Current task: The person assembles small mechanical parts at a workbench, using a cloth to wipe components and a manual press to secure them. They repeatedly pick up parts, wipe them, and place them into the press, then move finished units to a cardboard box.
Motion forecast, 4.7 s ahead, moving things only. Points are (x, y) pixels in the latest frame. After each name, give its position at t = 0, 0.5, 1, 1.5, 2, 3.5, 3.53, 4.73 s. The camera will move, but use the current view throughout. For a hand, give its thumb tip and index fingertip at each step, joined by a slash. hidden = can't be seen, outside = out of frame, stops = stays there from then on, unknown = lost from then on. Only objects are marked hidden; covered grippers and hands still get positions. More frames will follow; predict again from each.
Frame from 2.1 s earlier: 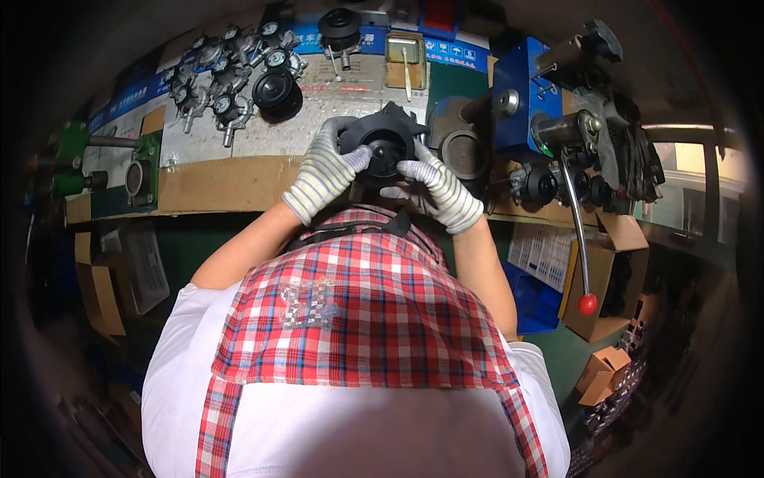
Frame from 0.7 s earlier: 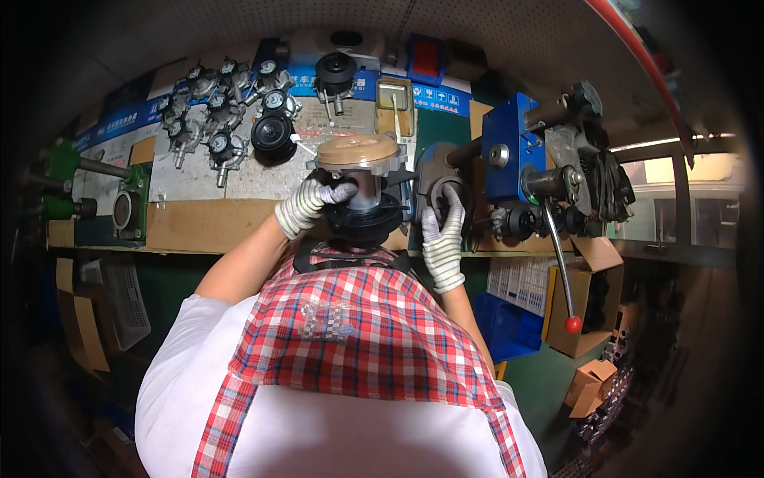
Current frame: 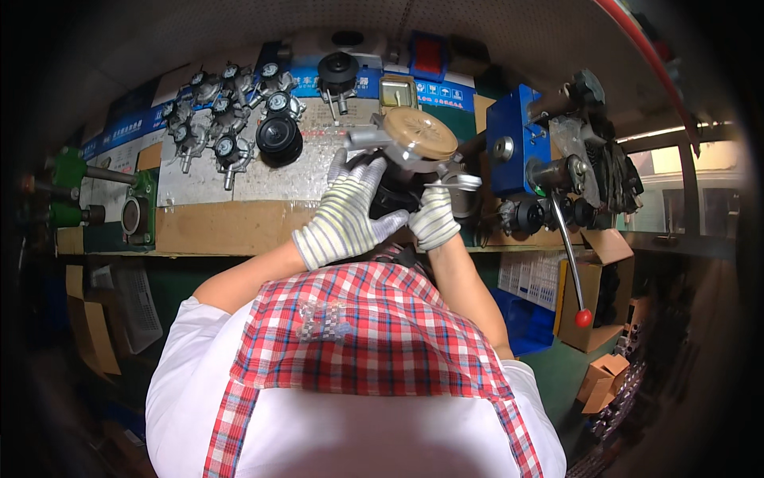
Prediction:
blower motor assembly with black fan: (406, 161) (385, 188) (378, 190) (331, 188) (320, 208) (311, 189) (311, 189) hidden
dark gray cloth: (412, 188) (412, 188) (412, 188) (412, 188) (374, 186) (295, 232) (298, 223) (315, 210)
left hand: (404, 214)/(387, 157) (380, 188)/(380, 161) (384, 184)/(382, 169) (325, 209)/(324, 201) (303, 225)/(299, 196) (246, 223)/(252, 208) (250, 219)/(257, 205) (307, 179)/(295, 182)
right hand: (423, 165)/(405, 157) (385, 189)/(365, 174) (409, 175)/(382, 186) (422, 212)/(420, 216) (386, 190)/(398, 185) (365, 212)/(374, 193) (363, 204)/(375, 184) (334, 167)/(336, 186)

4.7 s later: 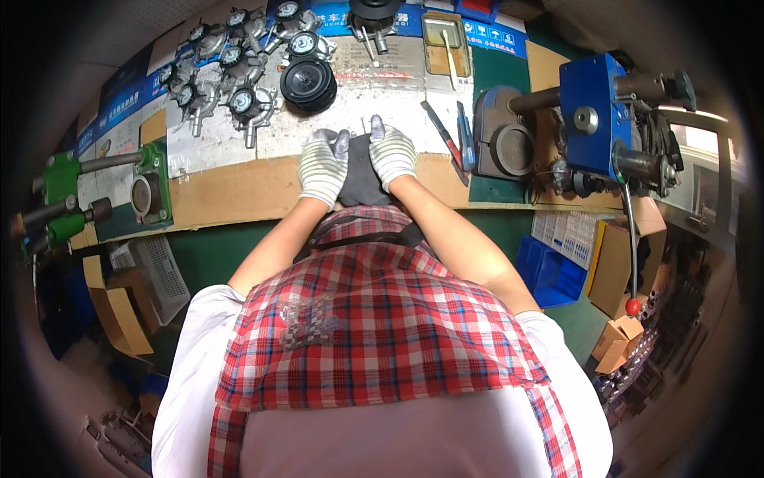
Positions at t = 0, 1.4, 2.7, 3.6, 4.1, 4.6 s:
blower motor assembly with black fan: hidden (364, 160) (373, 144) (373, 52) stops
dark gray cloth: (361, 171) (449, 157) (449, 157) (449, 157) (433, 112) (497, 27)
silver motor housing with round label: (250, 108) (250, 108) (250, 108) (255, 109) (269, 129) (277, 132)
left hand: (346, 133)/(331, 137) (382, 167)/(378, 132) (365, 114)/(393, 136) (261, 118)/(245, 97) (269, 144)/(258, 114) (282, 144)/(271, 113)
right hand: (376, 118)/(378, 138) (426, 194)/(433, 170) (383, 178)/(399, 127) (393, 69)/(420, 65) (462, 126)/(474, 121) (509, 34)/(534, 32)

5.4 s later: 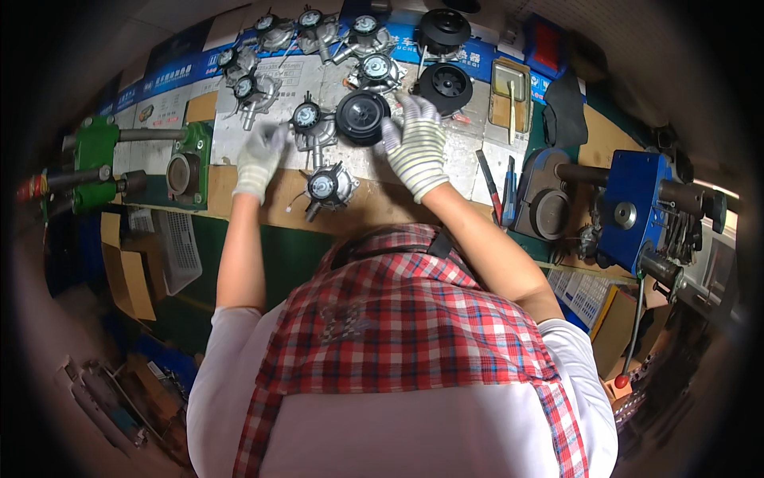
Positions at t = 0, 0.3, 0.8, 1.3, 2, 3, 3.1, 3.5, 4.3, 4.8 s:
silver motor housing with round label: (327, 186) (327, 186) (333, 186) (341, 182) (361, 182) (418, 182) (414, 177) (340, 165) (380, 188) (491, 279)
silver motor housing with round label: (312, 124) (304, 118) (271, 121) stops
small cream-colored brush: (512, 112) (512, 112) (512, 112) (506, 92) (547, 79) (458, 138) (487, 108) (510, 106) (512, 120) (512, 120)
black plastic fan impeller: hidden hidden hidden hidden hidden hidden hidden hidden (436, 155) (510, 244)
left hand: (295, 134)/(284, 121) (306, 111)/(295, 90) (316, 201)/(296, 164) (319, 168)/(337, 169) (355, 187)/(344, 161) (425, 190)/(404, 176) (420, 187)/(402, 174) (315, 182)/(327, 177) (378, 176)/(363, 144) (485, 202)/(485, 180)
right hand: (387, 123)/(399, 96) (419, 134)/(431, 108) (507, 142)/(514, 134) (507, 106)/(514, 109) (551, 102)/(550, 92) (488, 150)/(474, 150) (504, 122)/(493, 126) (509, 113)/(521, 119) (486, 130)/(454, 117) (550, 229)/(532, 212)

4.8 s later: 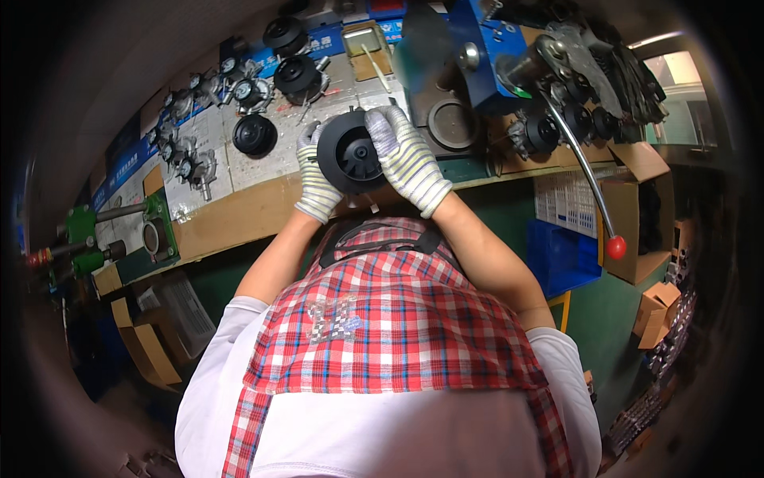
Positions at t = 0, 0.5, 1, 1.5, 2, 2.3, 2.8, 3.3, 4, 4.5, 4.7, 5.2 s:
silver motor housing with round label: (362, 195) (442, 163) (450, 166) (440, 200) (437, 184) (449, 148) (454, 144) (464, 136) stops
black plastic fan impeller: (356, 153) (451, 125) (453, 129) (442, 161) (449, 147) (455, 119) (449, 118) (466, 112) hidden hidden hidden (454, 111)
press lever with red ball knob: (584, 164) (584, 164) (584, 164) (584, 164) (584, 164) (584, 164) (584, 164) (584, 164) (529, 138) (523, 135) (518, 135) (502, 127)
left hand: (345, 138)/(346, 123) (449, 150)/(428, 139) (444, 145)/(432, 145) (429, 144)/(438, 140) (433, 170)/(418, 169) (458, 129)/(444, 111) (450, 136)/(440, 94) (465, 125)/(448, 81) (467, 121)/(446, 80) (466, 126)/(445, 85) (466, 129)/(445, 89) (447, 128)/(423, 93)
right hand: (371, 115)/(373, 118) (472, 120)/(467, 102) (475, 108)/(470, 90) (461, 134)/(458, 134) (454, 156)/(457, 127) (474, 110)/(473, 96) (463, 100)/(480, 76) (520, 93)/(507, 104) (526, 169)/(529, 169) (521, 168)/(523, 175) (516, 166)/(518, 173) (495, 142)/(501, 135)

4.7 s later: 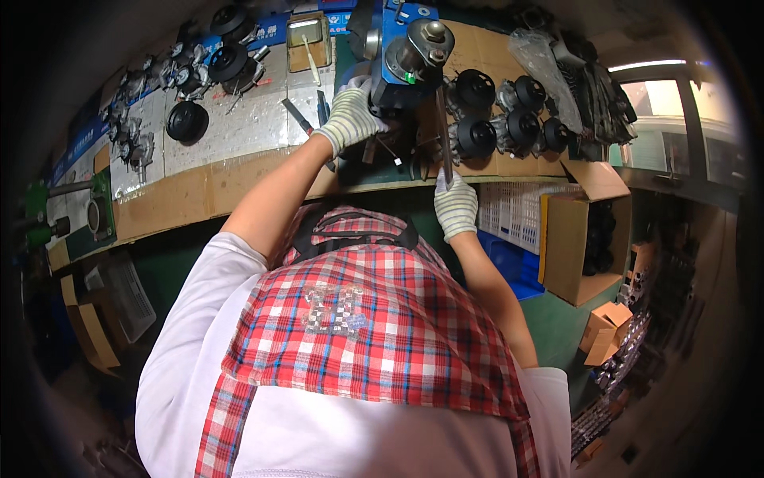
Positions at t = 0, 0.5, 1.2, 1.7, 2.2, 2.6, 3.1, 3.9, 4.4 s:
silver motor housing with round label: (382, 139) (380, 135) (367, 149) (285, 166) (214, 110) (203, 120) (194, 114) (199, 117) (187, 123)
black plastic fan impeller: hidden (378, 108) (385, 120) (277, 132) (228, 155) (219, 175) (212, 158) (220, 162) (208, 166)
press lever with red ball knob: (444, 137) (432, 129) (495, 164) (498, 170) stops
left hand: (388, 127)/(374, 84) (366, 124)/(349, 87) (375, 104)/(362, 104) (270, 135)/(259, 117) (183, 136)/(211, 153) (195, 141)/(218, 108) (178, 118)/(212, 104) (173, 135)/(218, 103) (161, 149)/(214, 104)
right hand: (441, 171)/(445, 179) (426, 145)/(436, 138) (541, 197)/(480, 189) (286, 128)/(328, 97) (224, 179)/(253, 116) (237, 168)/(220, 141) (226, 192)/(264, 104) (229, 175)/(279, 101) (212, 196)/(239, 103)

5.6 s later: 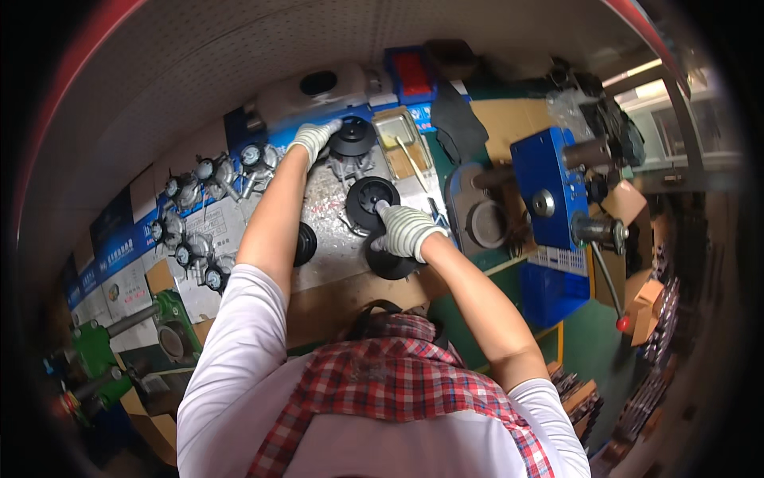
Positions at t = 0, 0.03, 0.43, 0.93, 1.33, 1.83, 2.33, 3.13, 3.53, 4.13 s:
blower motor assembly with black fan: (371, 203) (377, 208) (389, 245) (514, 325) (533, 383) (510, 422) (489, 450) outside outside outside
silver motor housing with round label: (395, 259) (399, 263) (402, 291) (496, 362) (514, 405) (489, 433) (467, 455) outside outside outside
black plastic fan impeller: (390, 257) (394, 262) (396, 290) (496, 363) (512, 404) (490, 431) (471, 452) outside outside outside
blower motor assembly with black fan: (351, 141) (360, 144) (362, 182) (498, 291) (541, 259) (528, 240) (533, 287) (569, 417) (520, 474) outside
blower motor assembly with black fan: (552, 224) (552, 224) (552, 224) (552, 224) (550, 217) (536, 201) (545, 254) (589, 416) (537, 475) outside
left hand: (337, 117)/(327, 130) (346, 126)/(332, 135) (345, 170)/(327, 160) (485, 268)/(485, 242) (546, 241)/(548, 213) (536, 230)/(532, 196) (543, 275)/(545, 251) (578, 420)/(587, 412) (532, 477)/(534, 472) outside
right hand: (375, 239)/(384, 206) (380, 246)/(388, 212) (389, 280)/(389, 249) (496, 356)/(505, 335) (514, 401)/(527, 388) (468, 425)/(469, 429) (483, 448)/(480, 448) outside outside outside

